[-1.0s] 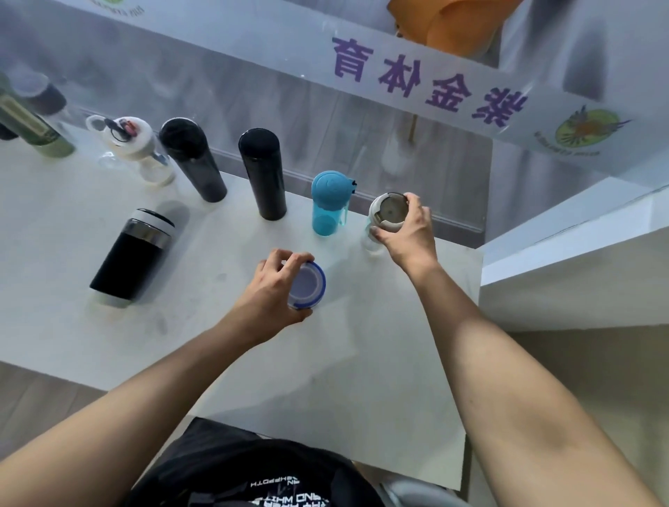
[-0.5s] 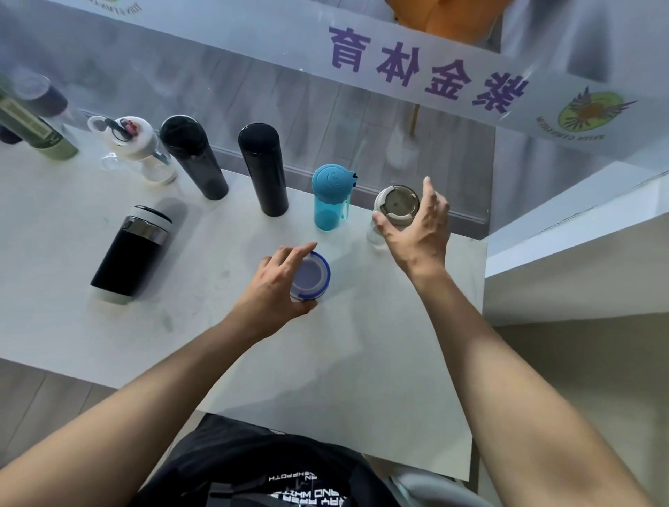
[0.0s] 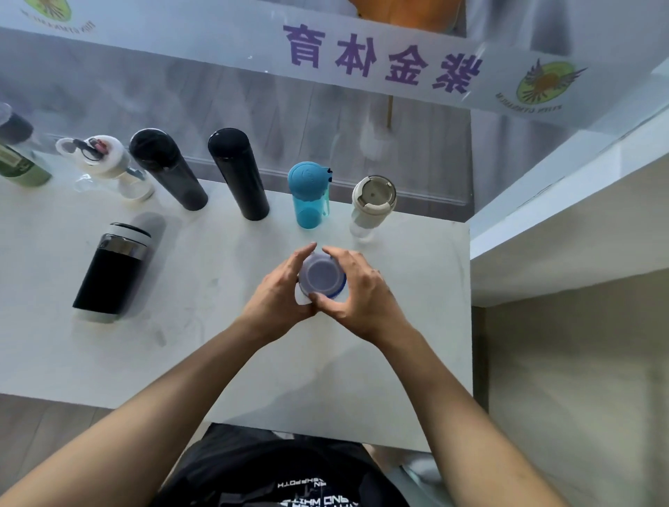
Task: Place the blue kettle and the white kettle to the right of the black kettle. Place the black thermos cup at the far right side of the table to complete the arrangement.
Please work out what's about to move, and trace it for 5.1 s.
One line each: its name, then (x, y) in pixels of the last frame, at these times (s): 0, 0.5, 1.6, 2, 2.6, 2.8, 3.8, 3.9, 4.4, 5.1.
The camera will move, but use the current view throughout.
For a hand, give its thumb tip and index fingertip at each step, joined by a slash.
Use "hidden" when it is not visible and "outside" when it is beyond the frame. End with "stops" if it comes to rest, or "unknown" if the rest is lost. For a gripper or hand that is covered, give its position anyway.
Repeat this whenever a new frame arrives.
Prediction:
periwinkle blue bottle with white lid: (321, 278) (369, 264) (428, 216) (425, 214) (435, 218) stops
black thermos cup with silver and white band: (112, 272) (112, 272) (112, 272) (112, 272) (112, 272) (116, 265) (181, 297) (197, 297) (372, 313) (480, 234)
left hand: (327, 311)/(315, 247) (323, 291)/(323, 259) (318, 293)/(318, 268) (296, 294)/(297, 267) (147, 313)/(151, 287) (120, 312)/(123, 279) (165, 342)/(157, 292) (181, 342)/(179, 292) (293, 321)/(297, 297) (445, 233)/(466, 199)
right hand: (310, 296)/(328, 248) (366, 275)/(392, 241) (425, 212)/(457, 188) (412, 209)/(442, 181) (204, 288)/(217, 251) (169, 300)/(182, 265) (164, 278)/(208, 253) (184, 283)/(228, 257) (357, 317)/(396, 284) (470, 242)/(502, 207)

